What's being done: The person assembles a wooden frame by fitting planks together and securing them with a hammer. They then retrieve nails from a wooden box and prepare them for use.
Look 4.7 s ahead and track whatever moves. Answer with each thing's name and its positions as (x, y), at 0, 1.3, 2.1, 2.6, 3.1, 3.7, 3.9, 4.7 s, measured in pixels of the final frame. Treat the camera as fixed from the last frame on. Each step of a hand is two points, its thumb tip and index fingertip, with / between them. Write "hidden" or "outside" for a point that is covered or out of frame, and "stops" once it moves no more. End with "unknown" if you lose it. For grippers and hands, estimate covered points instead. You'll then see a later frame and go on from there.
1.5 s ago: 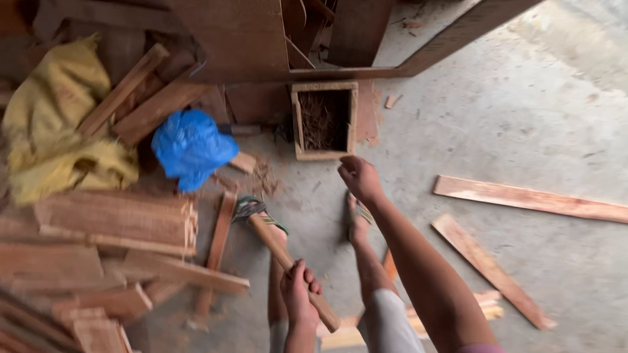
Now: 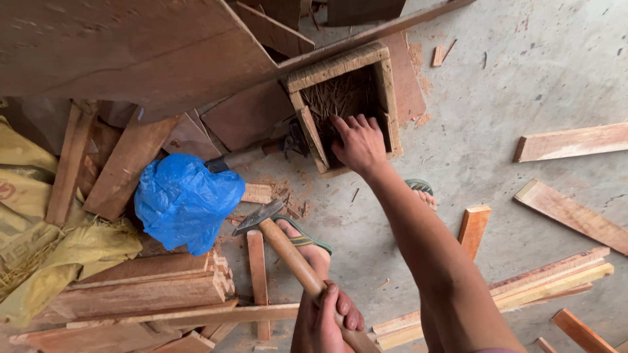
wooden-handled hammer: (300, 269) (304, 266) (313, 263) (315, 261) (292, 264) (333, 212) (363, 201) (363, 201)
bunch of rusty nails: hidden (342, 137) (351, 129) (354, 126) (358, 141) hidden hidden (380, 191)
left hand: (331, 287)/(333, 289) (335, 282)/(336, 283) (342, 277)/(344, 281) (344, 276)/(345, 281) (320, 282)/(321, 281) (324, 225)/(321, 210) (360, 208)/(362, 198) (345, 107)/(344, 105)
right hand: (335, 146)/(335, 116) (353, 136)/(342, 120) (355, 129)/(352, 129) (354, 131)/(355, 122) (360, 148)/(358, 145) (448, 199)/(444, 194) (412, 203)/(406, 186) (382, 193)/(376, 178)

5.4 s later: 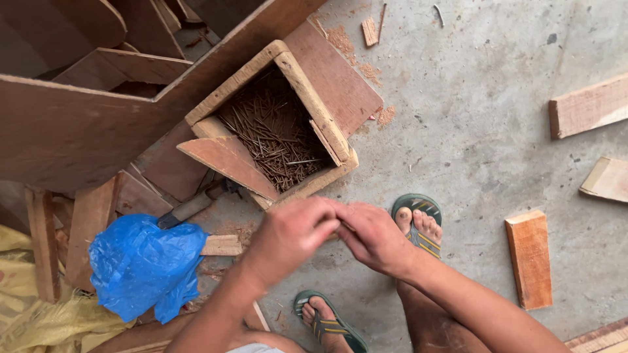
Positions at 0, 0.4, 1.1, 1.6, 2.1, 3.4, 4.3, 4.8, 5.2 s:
bunch of rusty nails: (342, 224) (356, 219) (358, 215) (347, 220) (346, 201) (361, 206) (357, 197) (359, 205) (366, 208)
left hand: (328, 219)/(321, 214) (269, 156)/(268, 155) (276, 152)/(274, 144) (280, 189)/(293, 186) (288, 202)/(290, 173) (234, 108)/(232, 106) (321, 186)/(326, 179) (265, 102)/(256, 75) (263, 93)/(257, 85)
right hand: (337, 228)/(325, 199) (353, 218)/(344, 217) (352, 213)/(343, 210) (344, 218)/(331, 211) (339, 200)/(328, 188) (359, 200)/(351, 195) (368, 187)/(347, 185) (360, 191)/(348, 191) (363, 195)/(350, 193)

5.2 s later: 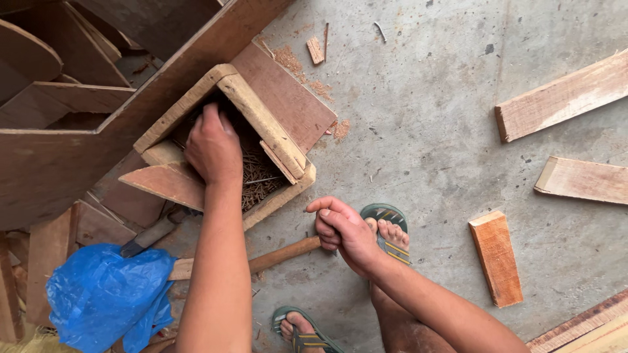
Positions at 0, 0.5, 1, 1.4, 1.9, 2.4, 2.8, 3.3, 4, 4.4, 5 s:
left hand: (222, 114)/(216, 108) (227, 124)/(221, 116) (217, 150)/(219, 146) (305, 225)/(301, 221) (189, 168)/(188, 160) (220, 162)/(222, 157) (219, 151)/(222, 149) (234, 156)/(236, 149) (233, 171)/(233, 171) (241, 193)/(238, 189) (282, 221)/(277, 219)
right hand: (324, 212)/(312, 211) (320, 215)/(309, 212) (318, 216)/(308, 213) (327, 203)/(308, 208) (327, 203)/(313, 207) (327, 205)/(314, 204) (326, 207)/(313, 206) (326, 209)/(313, 207) (325, 211)/(313, 208) (318, 216)/(307, 215) (332, 205)/(323, 220)

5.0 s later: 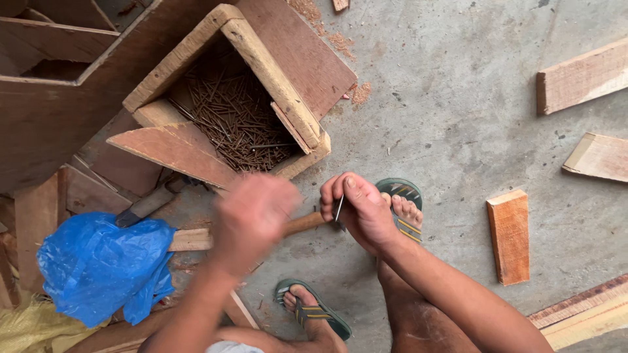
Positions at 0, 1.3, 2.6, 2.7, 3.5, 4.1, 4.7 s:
left hand: (295, 195)/(290, 193) (273, 161)/(257, 149) (331, 231)/(327, 214) (328, 230)/(320, 210) (225, 113)/(226, 111) (207, 132)/(223, 124) (218, 109)/(201, 98)
right hand: (349, 179)/(337, 195) (334, 188)/(323, 191) (335, 187)/(321, 197) (336, 186)/(324, 195) (338, 187)/(324, 186) (336, 188)/(323, 186) (340, 191)/(328, 190)

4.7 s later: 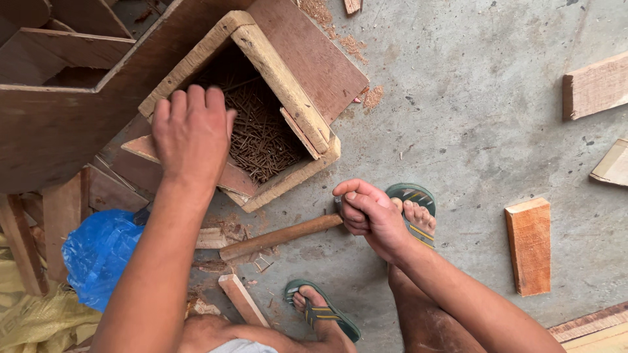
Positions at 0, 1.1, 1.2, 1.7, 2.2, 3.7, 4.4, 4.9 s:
bunch of rusty nails: (354, 209) (350, 210) (350, 209) (337, 211) (350, 210) (358, 208) (353, 206) (352, 206)
left hand: (231, 113)/(214, 101) (249, 170)/(235, 165) (245, 169)/(238, 161) (310, 227)/(305, 228) (253, 166)/(254, 159) (248, 129)/(248, 120) (241, 163)/(242, 154) (256, 121)/(247, 111)
right hand: (350, 196)/(339, 194) (345, 198)/(333, 196) (345, 198)/(333, 196) (344, 194)/(324, 199) (349, 186)/(335, 194) (354, 186)/(345, 190) (351, 188)/(341, 193) (350, 189)/(339, 194)

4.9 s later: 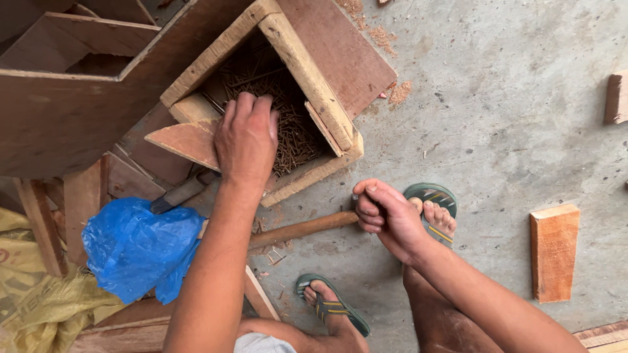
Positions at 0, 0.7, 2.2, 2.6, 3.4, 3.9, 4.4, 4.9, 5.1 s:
bunch of rusty nails: (373, 206) (373, 208) (362, 214) (368, 207) stops
left hand: (279, 115)/(270, 104) (270, 108)/(266, 107) (242, 144)/(227, 124) (256, 141)/(259, 136) (264, 138)/(268, 132) (261, 135)/(261, 128) (264, 139)/(270, 134) (265, 126)/(259, 123) (262, 128)/(258, 121)
right hand: (371, 188)/(360, 193) (370, 189)/(358, 194) (362, 202)/(351, 200) (370, 187)/(367, 202) stops

